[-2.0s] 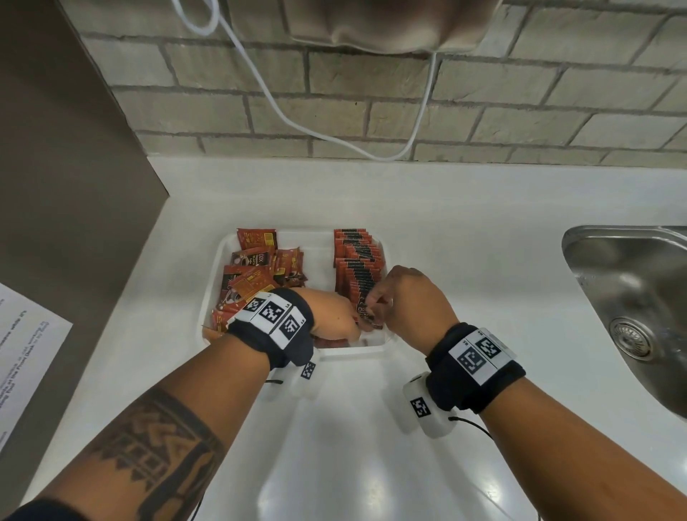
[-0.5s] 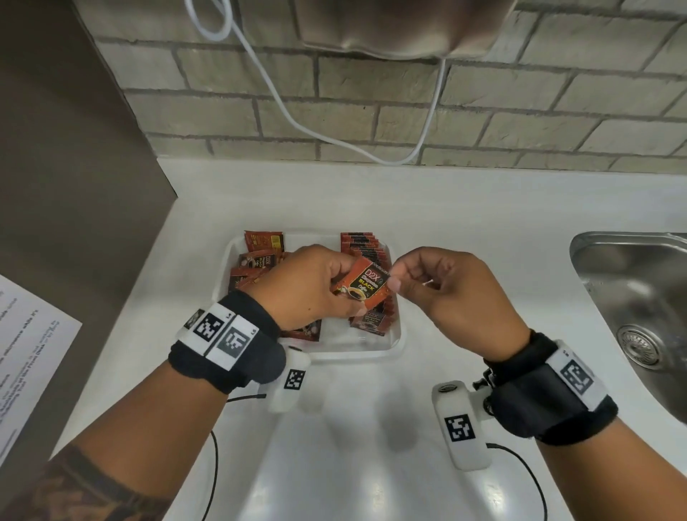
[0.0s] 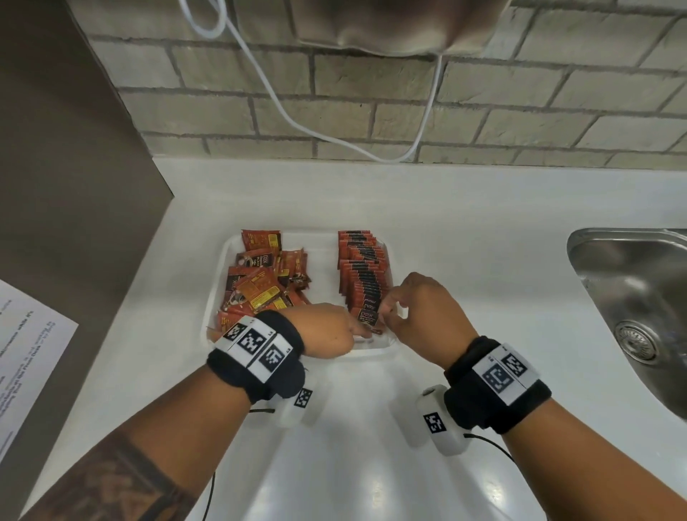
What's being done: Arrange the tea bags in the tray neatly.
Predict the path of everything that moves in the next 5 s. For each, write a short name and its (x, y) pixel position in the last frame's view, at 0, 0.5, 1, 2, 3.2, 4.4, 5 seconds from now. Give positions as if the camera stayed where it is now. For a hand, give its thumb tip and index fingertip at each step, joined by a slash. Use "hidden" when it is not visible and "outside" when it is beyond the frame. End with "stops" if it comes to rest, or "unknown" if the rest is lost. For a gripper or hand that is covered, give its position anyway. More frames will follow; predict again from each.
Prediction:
left hand: (344, 335)/(376, 333) (367, 336)/(362, 334) (375, 332)/(364, 335) (353, 332)/(373, 328) (353, 331)/(374, 334) (353, 332)/(368, 337) (270, 291)/(288, 291)
right hand: (384, 310)/(382, 316) (385, 319)/(379, 313) (383, 319)/(378, 309) (381, 312)/(375, 310) (382, 313)/(374, 306) (380, 317)/(373, 309) (366, 324)/(367, 327)

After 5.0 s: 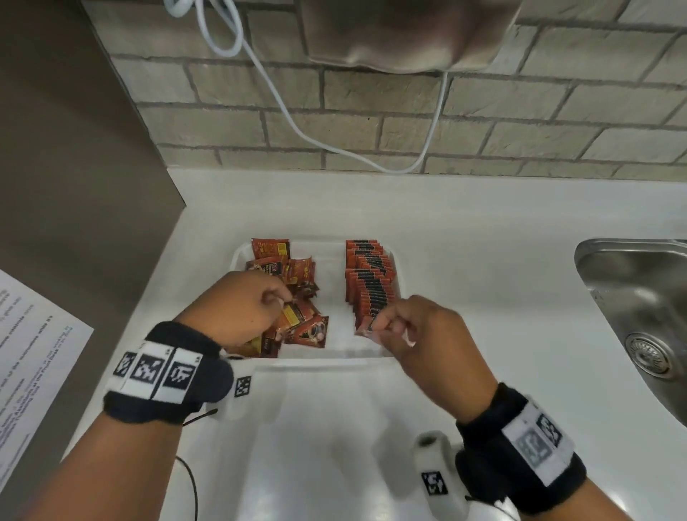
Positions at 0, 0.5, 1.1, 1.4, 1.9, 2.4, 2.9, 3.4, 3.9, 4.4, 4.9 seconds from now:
bunch of orange sachets: (301, 272) (301, 272) (296, 269) (295, 267) (296, 259) (304, 234) (296, 268) (229, 264) (226, 271) (234, 275) (242, 278)
left hand: (281, 299)/(297, 299) (237, 308)/(244, 280) (237, 305)/(243, 278) (239, 302)/(245, 280) (240, 299)/(246, 278) (242, 267)/(244, 253) (294, 249)/(305, 238) (220, 246)/(232, 228) (217, 252)/(230, 238) (227, 256)/(240, 243) (237, 260)/(248, 247)
right hand: (374, 333)/(376, 335) (287, 273)/(292, 289) (279, 284)/(293, 277) (284, 281)/(296, 274) (295, 254)/(303, 257) (307, 227)/(322, 244) (307, 262)/(299, 265) (306, 303)/(310, 311) (311, 333)/(317, 317) (305, 344)/(316, 322) (303, 317)/(316, 317)

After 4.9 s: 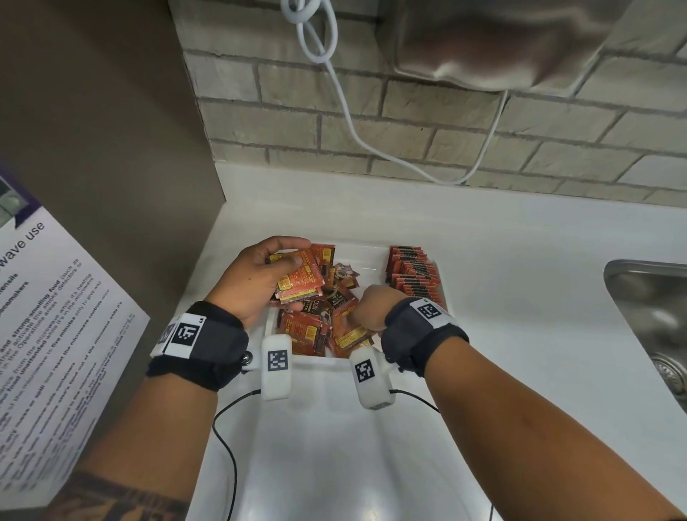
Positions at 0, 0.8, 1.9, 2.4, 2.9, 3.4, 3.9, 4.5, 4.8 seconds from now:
bunch of orange sachets: (298, 276) (294, 282) (337, 264) (345, 263) (342, 264) (341, 261) (343, 252) (353, 252) (331, 263)
left hand: (301, 259)/(312, 246) (299, 264)/(309, 254) (307, 219)/(333, 235) (333, 254)/(336, 228) (345, 250)/(346, 234) (346, 251)/(347, 231) (351, 245)/(348, 224) (350, 244)/(342, 220) (328, 233)/(333, 226)
right hand: (352, 318)/(362, 320) (367, 299)/(377, 316) (356, 259)/(361, 276) (382, 242)/(379, 242) (361, 254)/(369, 248) (374, 264)/(363, 254) (380, 244)/(388, 232) (367, 243)/(365, 250) (379, 256)/(379, 245)

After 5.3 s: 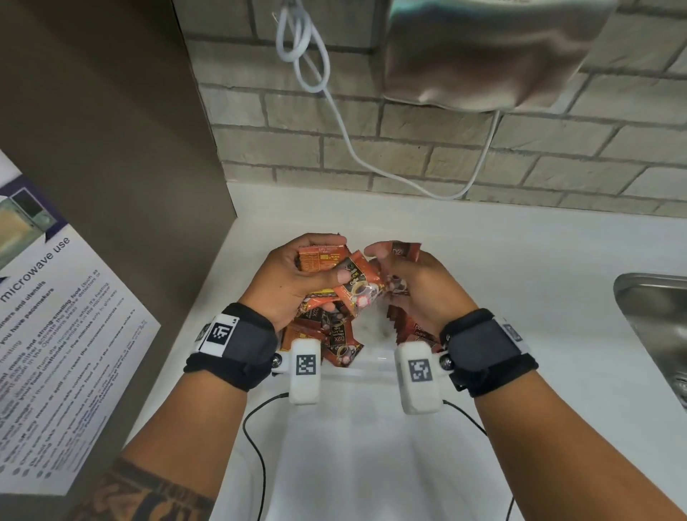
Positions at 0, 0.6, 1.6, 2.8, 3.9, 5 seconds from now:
bunch of orange sachets: (341, 273) (347, 273) (352, 258) (352, 265) (347, 254) (340, 244)
left hand: (346, 273)/(342, 241) (350, 281)/(353, 253) (347, 272)/(347, 242) (356, 261)/(352, 235) (348, 264)/(345, 229) (349, 252)/(334, 207)
right hand: (373, 259)/(364, 256) (353, 274)/(355, 262) (383, 246)/(389, 228) (360, 256)/(369, 245) (360, 273)/(375, 219) (367, 253)/(370, 239)

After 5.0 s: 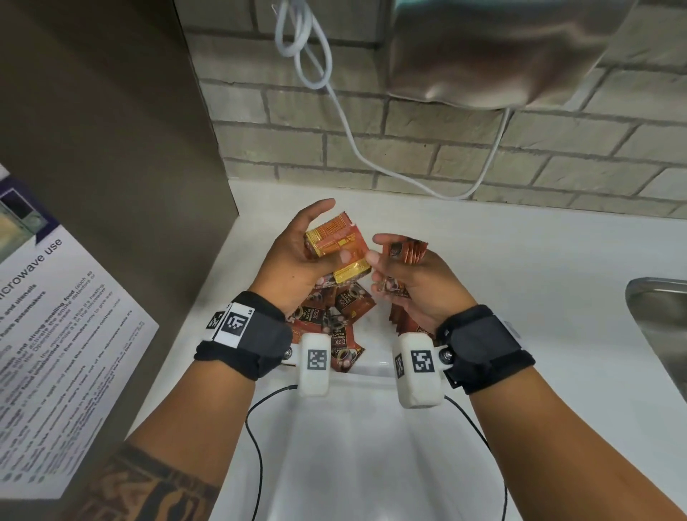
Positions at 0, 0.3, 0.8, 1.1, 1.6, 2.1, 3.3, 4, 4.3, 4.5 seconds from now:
bunch of orange sachets: (341, 247) (354, 263) (359, 266) (354, 261) (362, 255) (373, 275) (389, 258) (400, 262) (385, 270) (390, 273)
left hand: (350, 255)/(336, 208) (356, 255)/(349, 234) (340, 245)/(349, 237) (346, 262)/(348, 230) (360, 274)/(352, 239) (354, 252)/(347, 220) (353, 252)/(345, 235) (344, 263)/(349, 236) (362, 251)/(364, 238) (390, 331)/(398, 229)
right hand: (368, 256)/(373, 241) (374, 261)/(374, 228) (367, 276)/(356, 243) (395, 243)/(398, 217) (386, 248)/(390, 226) (355, 288)/(344, 282) (373, 246)/(372, 242) (374, 257)/(376, 241) (360, 280)/(354, 272) (368, 285)/(356, 276)

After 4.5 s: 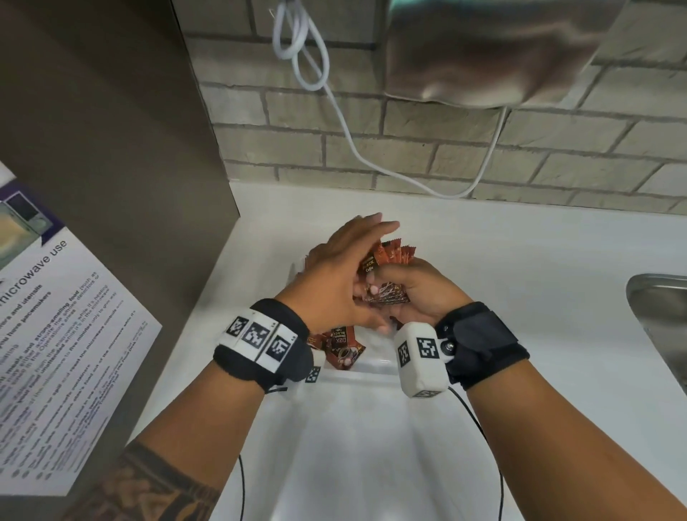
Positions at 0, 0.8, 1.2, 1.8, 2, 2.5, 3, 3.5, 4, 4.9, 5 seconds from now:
bunch of orange sachets: (389, 271) (376, 285) (375, 260) (368, 259) (364, 256) (354, 249) hidden hidden hidden hidden hidden
orange and black sachet: hidden hidden hidden hidden (373, 272) (375, 263) (391, 242) (376, 257) (375, 269) stops
left hand: (390, 328)/(397, 228) (377, 303)/(399, 259) (377, 241)/(367, 231) (388, 275)/(392, 251) (373, 251)/(384, 245) (375, 258)/(374, 233) (343, 304)/(353, 293) (344, 314)/(357, 299) (344, 313)/(371, 291) (360, 307)/(378, 289) (362, 307)/(378, 288)
right hand: (367, 283)/(356, 275) (360, 283)/(351, 285) (368, 264)/(354, 258) (376, 248)/(383, 223) (377, 245)/(381, 219) (383, 243)/(375, 225) (411, 233)/(406, 236) (391, 245)/(395, 249) (393, 275)/(392, 269) (390, 257)/(384, 257) (390, 259)/(380, 253)

